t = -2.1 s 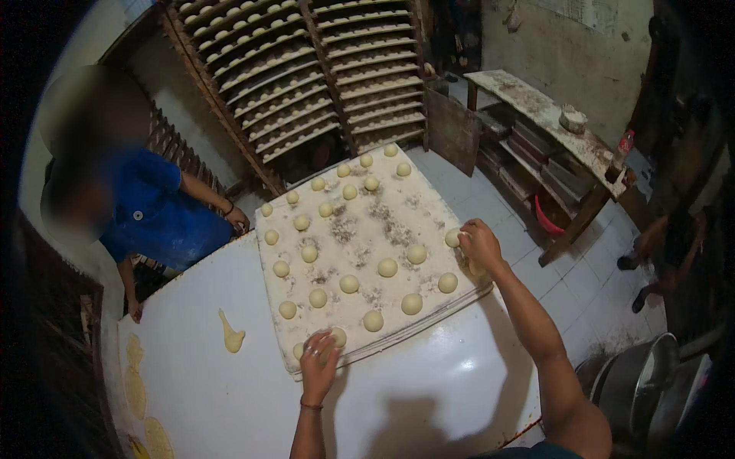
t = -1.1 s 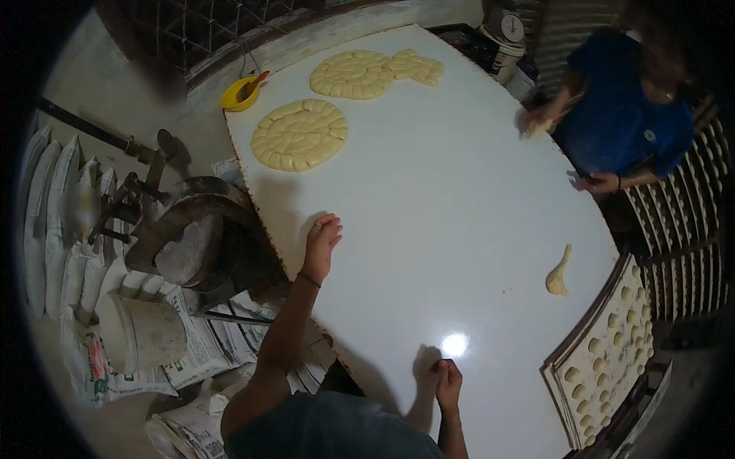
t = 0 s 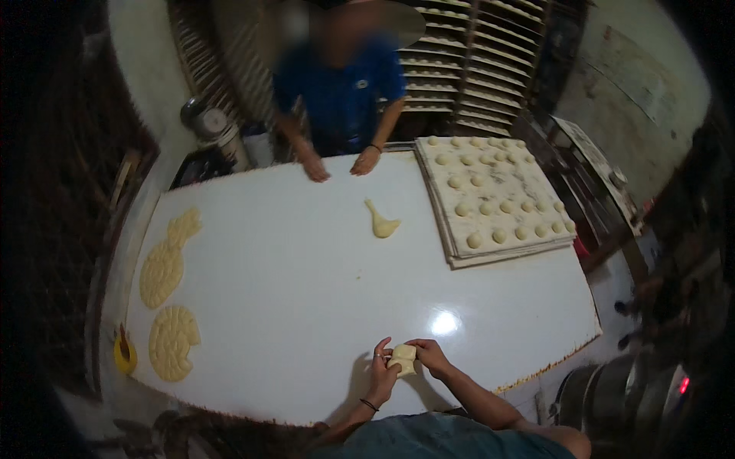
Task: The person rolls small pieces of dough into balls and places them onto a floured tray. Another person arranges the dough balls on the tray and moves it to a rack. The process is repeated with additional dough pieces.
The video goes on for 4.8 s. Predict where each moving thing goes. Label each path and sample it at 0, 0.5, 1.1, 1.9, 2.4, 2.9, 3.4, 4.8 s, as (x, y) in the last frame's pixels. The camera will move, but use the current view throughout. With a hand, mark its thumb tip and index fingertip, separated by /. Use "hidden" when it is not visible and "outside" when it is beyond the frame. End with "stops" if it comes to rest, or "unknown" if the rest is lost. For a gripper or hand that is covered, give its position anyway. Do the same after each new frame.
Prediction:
small dough piece: (405, 352) (525, 339) (530, 358) (541, 331) (521, 334) (529, 358) (533, 338) (521, 351)
small dough piece: (401, 366) (467, 367) (398, 365) (387, 337) (410, 342) (382, 364) (378, 346) (363, 332)
left hand: (398, 366)/(389, 339) (471, 367)/(469, 354) (411, 369)/(410, 364) (396, 331)/(396, 332) (419, 337)/(419, 337) (393, 359)/(392, 361) (392, 339)/(390, 341) (377, 330)/(376, 331)
right hand: (408, 347)/(402, 347) (517, 338)/(509, 341) (514, 363)/(515, 357) (524, 329)/(525, 328) (507, 334)/(509, 333) (514, 358)/(515, 359) (518, 335)/(519, 333) (507, 347)/(509, 346)

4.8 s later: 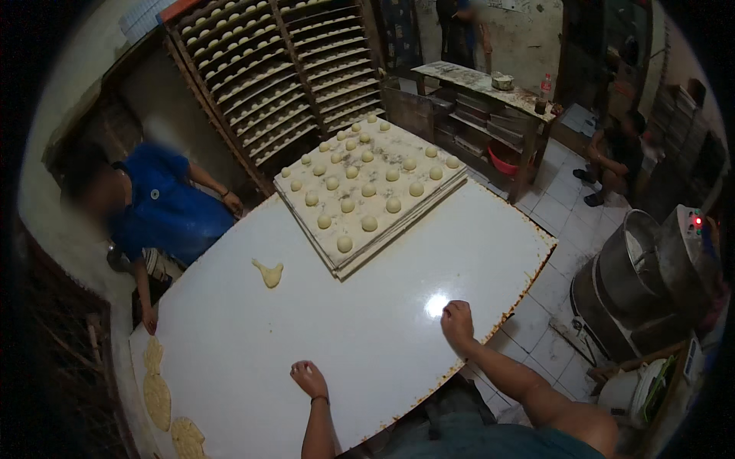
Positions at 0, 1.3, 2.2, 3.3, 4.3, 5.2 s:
small dough piece: (454, 316) (405, 138) stops
small dough piece: (304, 372) (323, 254) hidden hidden (382, 149) (382, 149)
small dough piece: hidden hidden hidden outside (454, 331) (465, 326)
small dough piece: hidden hidden hidden outside (350, 380) (342, 388)
left hand: (316, 364)/(316, 365) (334, 236)/(327, 234) (433, 291)/(424, 287) outside (357, 371)/(353, 371) (352, 380)/(350, 380)
right hand: (445, 316)/(445, 314) (402, 152)/(400, 141) (458, 223)/(453, 225) (307, 320)/(310, 319) (459, 307)/(463, 298) (454, 329)/(454, 325)

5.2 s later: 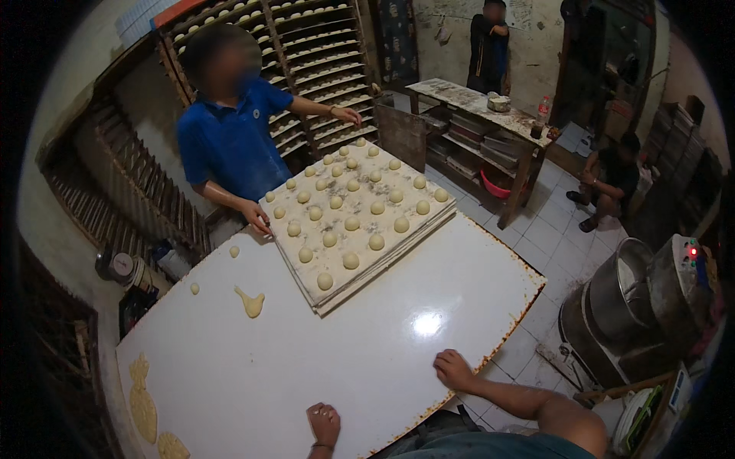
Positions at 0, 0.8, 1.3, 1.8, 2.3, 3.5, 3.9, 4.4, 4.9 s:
small dough piece: (447, 364) (455, 362) (444, 343) (433, 373) (441, 355) (323, 365) (279, 305) (391, 382) (421, 395)
small dough piece: (323, 417) (308, 416) (299, 394) (326, 417) (285, 411) (291, 391) (284, 438) (313, 435) (310, 444)
left hand: (332, 409)/(330, 410) (314, 406)/(314, 407) (301, 387)/(304, 388) (333, 407)/(333, 409) (294, 400)/(293, 402) (300, 389)/(301, 391) (279, 427)/(285, 430) (323, 432)/(326, 435) (322, 435)/(319, 437)
right hand: (436, 367)/(435, 363) (444, 363)/(444, 360) (435, 341)/(435, 341) (422, 373)/(423, 371) (428, 352)/(427, 349) (316, 352)/(317, 355) (271, 309)/(278, 302) (375, 383)/(385, 387) (410, 394)/(410, 390)

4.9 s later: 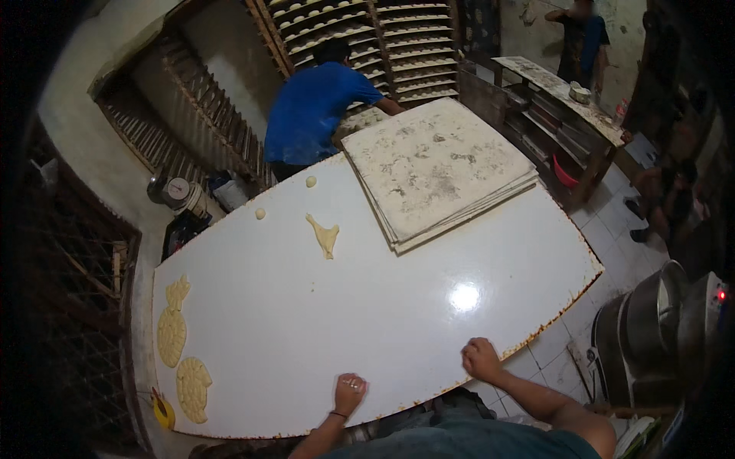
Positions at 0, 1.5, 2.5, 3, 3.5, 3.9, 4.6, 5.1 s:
small dough piece: (475, 353) (466, 329) (443, 205) stops
small dough piece: (350, 386) (320, 342) (397, 236) (411, 218) stops
small dough piece: hidden hidden hidden hidden (207, 370) (211, 369) (405, 341) (485, 350)
small dough piece: hidden hidden hidden hidden (211, 378) (211, 378) (377, 355) (388, 360)
left hand: (364, 378)/(360, 379) (334, 338)/(333, 339) (403, 240)/(393, 231) (397, 301)/(387, 292) (231, 385)/(231, 389) (215, 371)/(213, 377) (380, 353)/(371, 351) (395, 361)/(391, 356)
right hand: (465, 350)/(467, 346) (468, 322)/(465, 318) (469, 247)/(470, 235) (473, 265)/(471, 259) (357, 313)/(355, 309) (343, 335)/(344, 332) (415, 333)/(417, 319) (481, 345)/(483, 339)

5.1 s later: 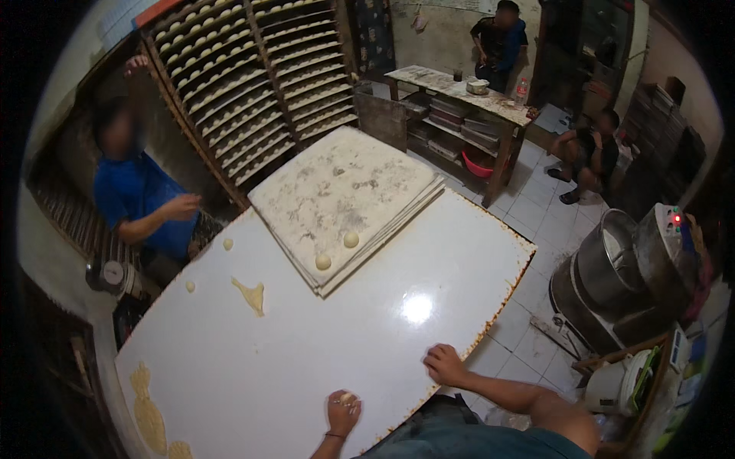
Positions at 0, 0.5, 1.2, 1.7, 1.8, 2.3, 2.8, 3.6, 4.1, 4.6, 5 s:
small dough piece: (438, 361) (453, 324) (456, 324) (428, 345) (441, 359) (434, 336) (416, 372) (425, 251) (400, 197) stops
small dough piece: (348, 398) (307, 376) (303, 383) (324, 391) (314, 408) (292, 383) (308, 407) (290, 416) (359, 234) (372, 217) (372, 217)
left hand: (357, 396)/(351, 393) (318, 365)/(318, 369) (315, 374)/(314, 374) (325, 385)/(325, 387) (317, 396)/(317, 396) (303, 379)/(302, 380) (311, 396)/(310, 396) (291, 408)/(285, 408) (366, 240)/(353, 231) (368, 282)/(353, 271) (313, 434)/(306, 431)
right hand: (434, 357)/(434, 351) (439, 328)/(439, 324) (444, 326)/(444, 324) (423, 344)/(425, 343) (431, 354)/(431, 352) (425, 336)/(427, 335) (410, 367)/(411, 365) (428, 255)/(422, 248) (404, 204)/(405, 189) (429, 279)/(427, 276) (345, 316)/(343, 315)

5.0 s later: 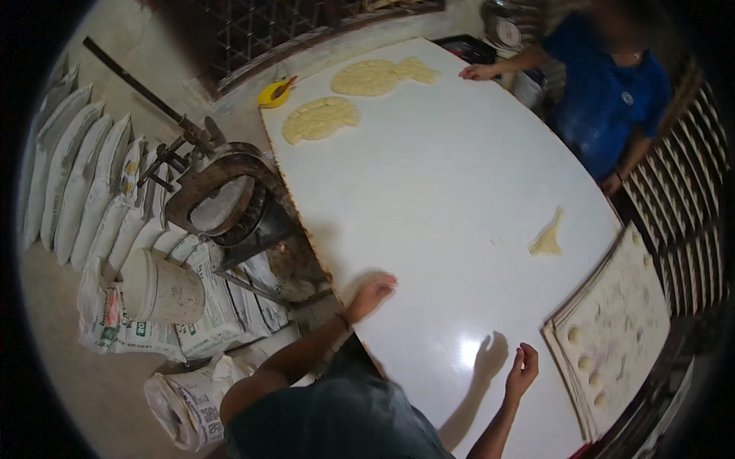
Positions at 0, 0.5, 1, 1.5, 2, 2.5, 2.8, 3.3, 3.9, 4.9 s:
small dough piece: hidden (338, 134) (363, 214) (435, 273) (469, 379) (466, 429) (494, 424) (460, 431) (482, 426) (471, 434)
small dough piece: hidden (326, 138) (350, 221) (325, 182) (446, 370) (434, 355) (469, 323) (434, 328) (460, 316) (452, 296)
small dough piece: hidden (334, 138) (361, 228) (335, 200) (459, 253) stops
left hand: (394, 289)/(397, 281) (334, 135)/(326, 135) (359, 225)/(353, 217) (342, 199)/(336, 175) (446, 374)/(467, 351) (435, 362)/(440, 359) (471, 330)/(467, 329) (446, 333)/(445, 329) (462, 321)/(463, 319) (459, 303)/(458, 303)
right hand: (522, 352)/(522, 347) (457, 294)/(458, 294) (431, 291)/(434, 289) (442, 267)/(447, 265) (473, 381)/(477, 376) (467, 427)/(477, 427) (488, 418)/(494, 419) (465, 424)/(468, 424) (479, 418)/(482, 419) (478, 427)/(477, 429)

